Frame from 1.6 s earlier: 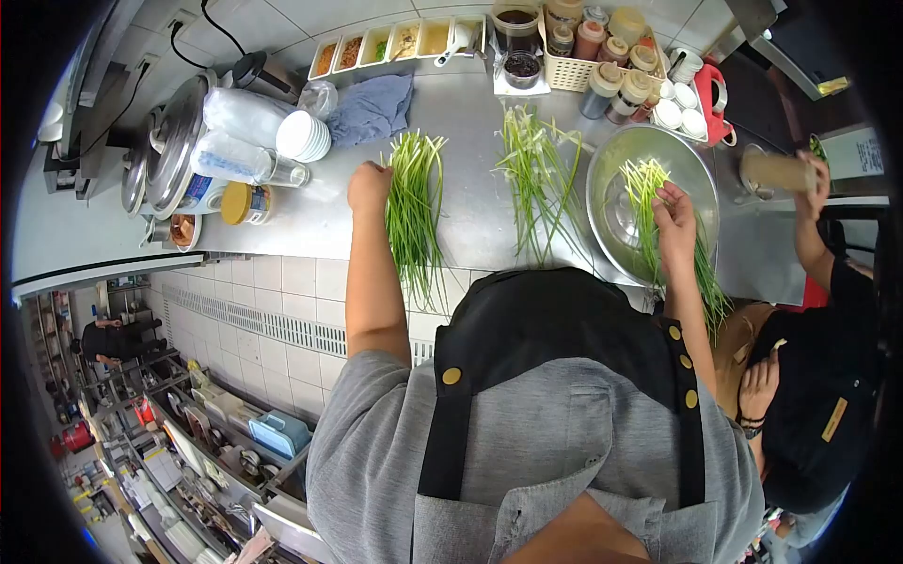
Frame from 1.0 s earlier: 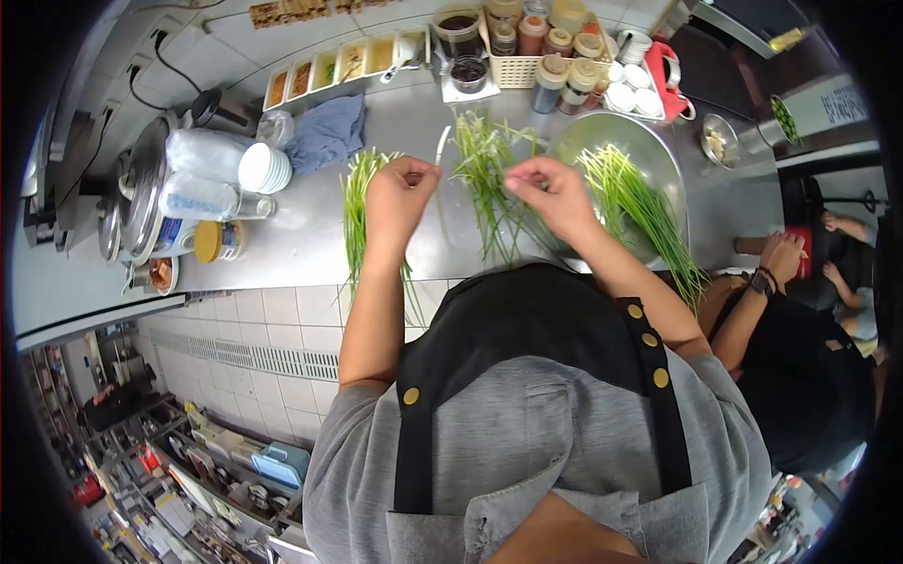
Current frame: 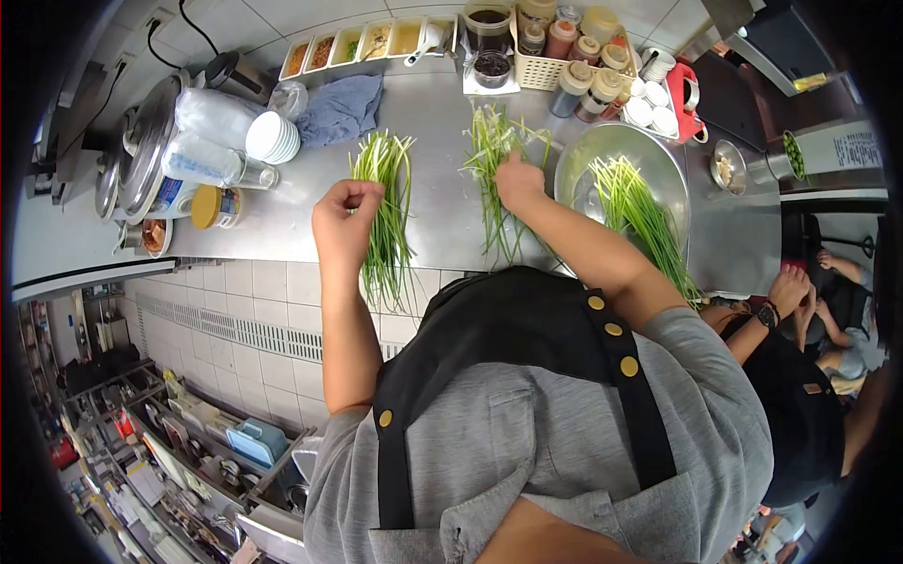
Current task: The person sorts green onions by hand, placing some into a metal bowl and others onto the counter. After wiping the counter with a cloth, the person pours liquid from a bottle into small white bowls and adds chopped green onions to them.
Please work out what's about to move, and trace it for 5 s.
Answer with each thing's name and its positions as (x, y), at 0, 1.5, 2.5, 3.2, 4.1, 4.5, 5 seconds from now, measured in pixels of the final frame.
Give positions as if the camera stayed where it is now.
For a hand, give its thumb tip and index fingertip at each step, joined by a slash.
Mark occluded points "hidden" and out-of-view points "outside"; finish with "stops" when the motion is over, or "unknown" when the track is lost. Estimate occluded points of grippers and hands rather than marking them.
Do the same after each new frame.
bunch of green onions: (387, 214) (406, 208) (412, 233) stops
green onion stalk: hidden (661, 201) (563, 203) (576, 217) (604, 218) (593, 216) (496, 146)
left hand: (378, 189)/(375, 190) (411, 182)/(396, 160) (519, 154)/(513, 152) (487, 136)/(484, 131) (472, 134)/(466, 132) (571, 161)/(570, 158) (457, 94)/(458, 91)
right hand: (502, 178)/(512, 173) (658, 191)/(662, 191) (553, 193)/(549, 189) (568, 210)/(566, 202) (599, 200)/(589, 193) (588, 182)/(583, 176) (549, 212)/(541, 209)

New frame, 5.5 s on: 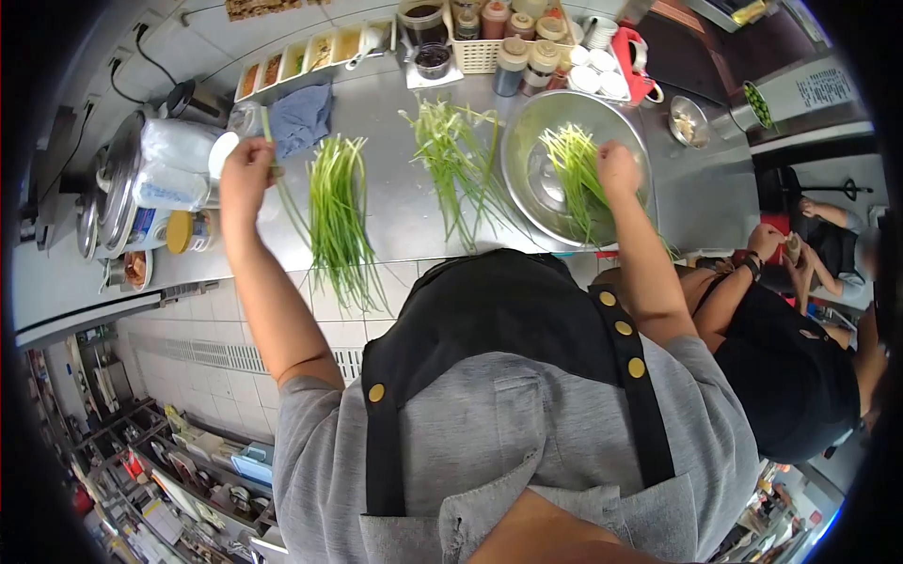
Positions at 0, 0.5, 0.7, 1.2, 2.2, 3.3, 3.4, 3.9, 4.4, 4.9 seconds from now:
bunch of green onions: (339, 214) (339, 214) (339, 216) (328, 211) (304, 221) stops
green onion stalk: (286, 200) (311, 224) hidden hidden hidden hidden hidden hidden hidden hidden
green onion stalk: (615, 190) (627, 157) (643, 155) (664, 157) (504, 174) (497, 167) (481, 156) (278, 178) (288, 239) hidden
thick green onion stalk: hidden hidden hidden hidden hidden hidden hidden (608, 174) (611, 168) (617, 191)
left hand: (271, 145)/(271, 145) (317, 172)/(314, 175) (338, 182)/(303, 158) (341, 215)/(302, 179) (487, 133)/(490, 131) (472, 118)/(474, 121) (440, 97)/(443, 103) (242, 121)/(246, 116) (284, 191)/(279, 192) (337, 144)/(334, 138)
right hand: (602, 153)/(605, 153) (613, 147)/(621, 143) (635, 138)/(643, 136) (652, 140)/(658, 139) (502, 164)/(489, 173) (498, 162)/(492, 162) (495, 170)/(489, 172) (581, 154)/(587, 148) (606, 146)/(610, 145) (592, 145)/(584, 146)

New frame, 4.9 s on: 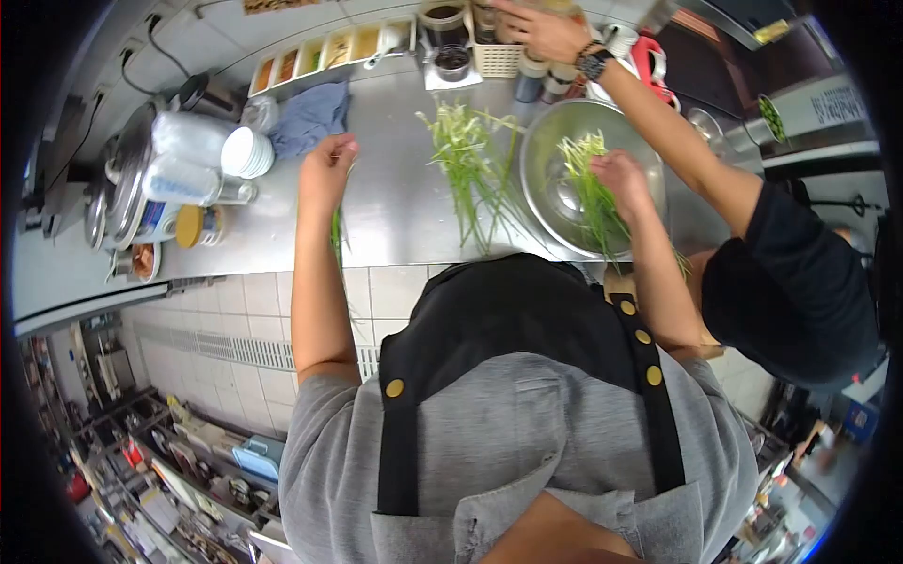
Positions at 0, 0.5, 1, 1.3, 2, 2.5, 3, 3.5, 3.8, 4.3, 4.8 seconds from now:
thin green onion stalk: (628, 204) (560, 201) (486, 163) (499, 181) (513, 190) (514, 185) (522, 192) (526, 204) (536, 207) stops
thick green onion stalk: (634, 204) (580, 200) (606, 185) (548, 185) (553, 200) (555, 198) (557, 203) (563, 200) (571, 200) stops
left hand: (356, 146)/(353, 139) (542, 166)/(538, 158) (477, 116)/(463, 101) (495, 129)/(472, 97) (466, 149)/(444, 119) (505, 164)/(498, 166) (465, 142)/(460, 142) (496, 164)/(500, 143) (501, 173)/(502, 165) (456, 128)/(449, 115) (499, 153)/(496, 145)
right hand: (612, 157)/(603, 157) (559, 155)/(553, 156) (582, 137)/(577, 144) (501, 172)/(499, 171) (510, 190)/(509, 189) (515, 178)/(515, 180) (519, 190)/(521, 189) (525, 188)/(521, 191) (530, 192)/(529, 198) stops

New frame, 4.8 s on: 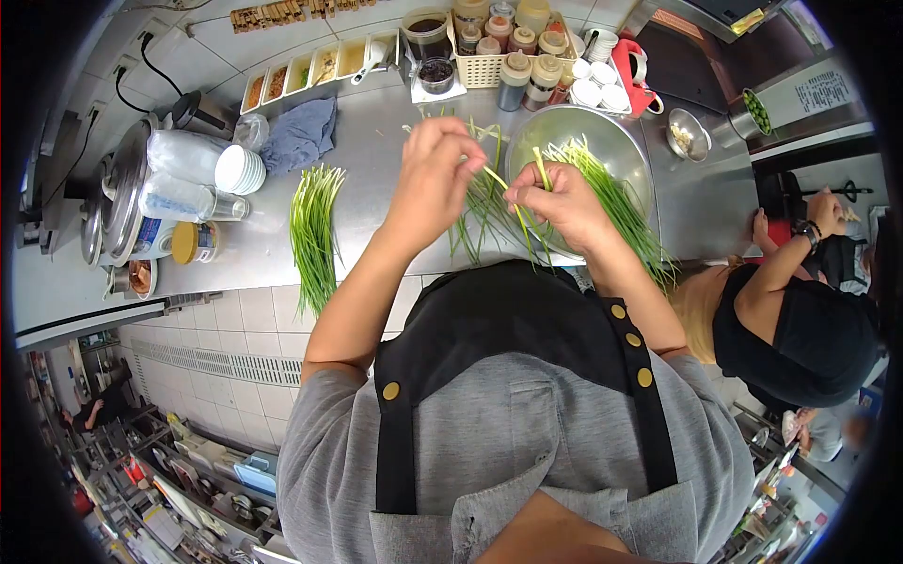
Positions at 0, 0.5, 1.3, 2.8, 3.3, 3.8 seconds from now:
thin green onion stalk: (515, 206) (516, 194) (520, 199) (391, 133) (276, 236) hidden
thick green onion stalk: (550, 197) (555, 197) (555, 203) (521, 200) (525, 207) (507, 199)
left hand: (479, 161)/(475, 153) (457, 138)/(460, 131) (449, 161)/(446, 156) (367, 114)/(372, 114) (276, 204)/(277, 204) (403, 158)/(392, 151)
right hand: (511, 194)/(512, 198) (517, 188)/(514, 190) (521, 187)/(516, 193) (489, 199)/(489, 197) (505, 161)/(497, 174) (510, 152)/(480, 146)

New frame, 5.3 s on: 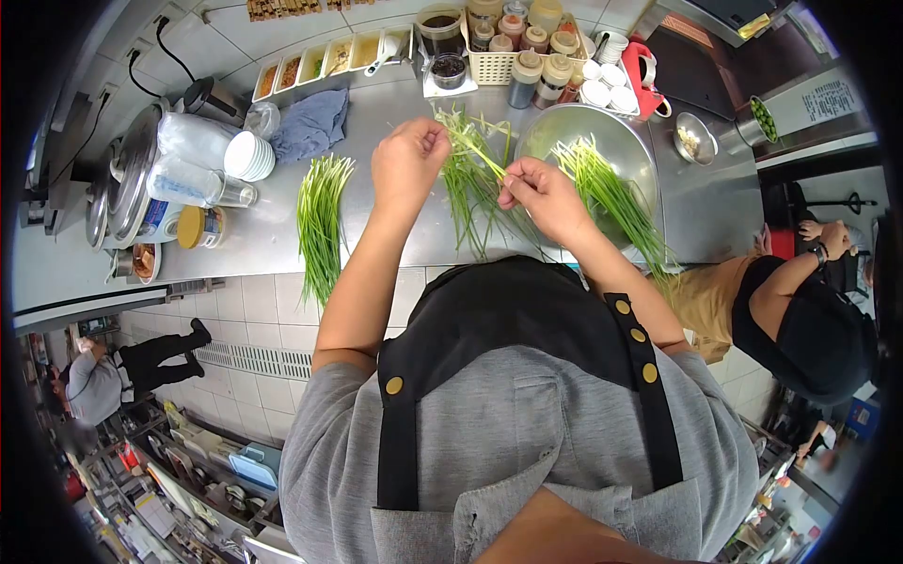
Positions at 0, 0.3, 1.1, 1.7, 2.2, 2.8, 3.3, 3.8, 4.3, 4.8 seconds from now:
thick green onion stalk: (514, 186) (533, 183) (534, 183) (536, 185) (509, 173) (324, 149) (298, 233) (298, 232) hidden hidden
left hand: (443, 138)/(439, 134) (412, 120)/(409, 120) (436, 119)/(439, 124) (448, 150)/(446, 133) (487, 129)/(498, 126) (258, 105)/(279, 105) (294, 182)/(292, 187) (299, 189)/(293, 182) (339, 198)/(331, 182) (384, 178)/(380, 162)
right hand: (506, 181)/(504, 185) (520, 177)/(519, 182) (498, 175)/(504, 168) (506, 168)/(506, 172) (497, 150)/(495, 155) (469, 218)/(463, 225) (480, 209)/(473, 203) (503, 174)/(496, 168) (538, 152)/(541, 144) (566, 174)/(576, 174)

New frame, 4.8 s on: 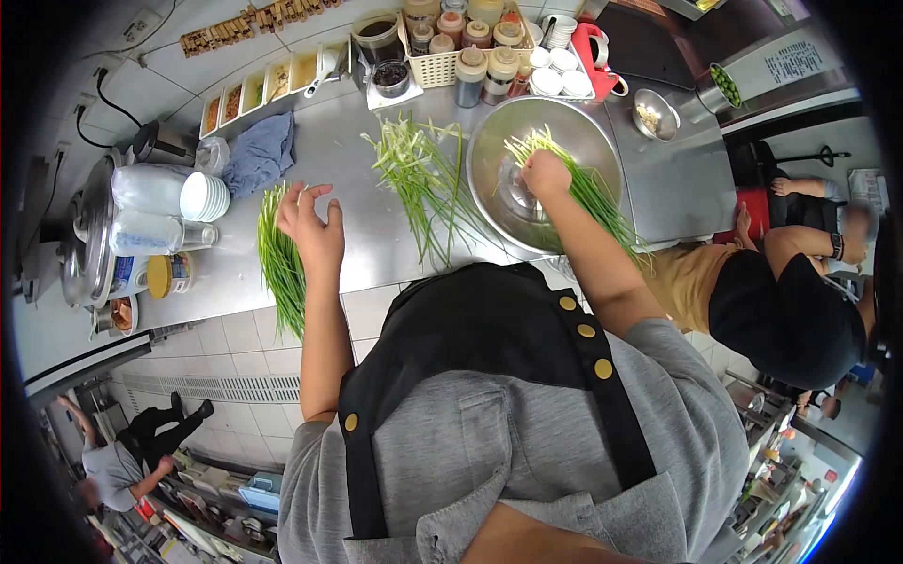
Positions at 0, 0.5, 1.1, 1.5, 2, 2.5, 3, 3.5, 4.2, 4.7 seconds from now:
green onion stalk: (553, 183) (487, 176) (343, 232) (380, 191) (388, 189) (395, 192) (389, 195) (371, 184) (317, 192) (248, 257)
thin green onion stalk: hidden hidden (567, 173) (491, 178) (456, 196) (452, 193) (449, 197) (449, 197) (331, 163) (253, 258)
left hand: (334, 207)/(327, 193) (466, 165)/(470, 158) (340, 179)/(333, 172) (416, 160)/(418, 148) (428, 163)/(425, 170) (431, 164)/(437, 161) (430, 171)/(428, 172) (395, 161)/(401, 167) (293, 140)/(304, 142) (249, 222)/(247, 221)
right hand: (523, 170)/(534, 169) (480, 173)/(473, 171) (549, 144)/(557, 144) (491, 152)/(482, 153) (449, 191)/(444, 188) (447, 188)/(444, 188) (445, 193)/(443, 189) (444, 195)/(442, 193) (446, 232)/(447, 234) (505, 186)/(498, 190)

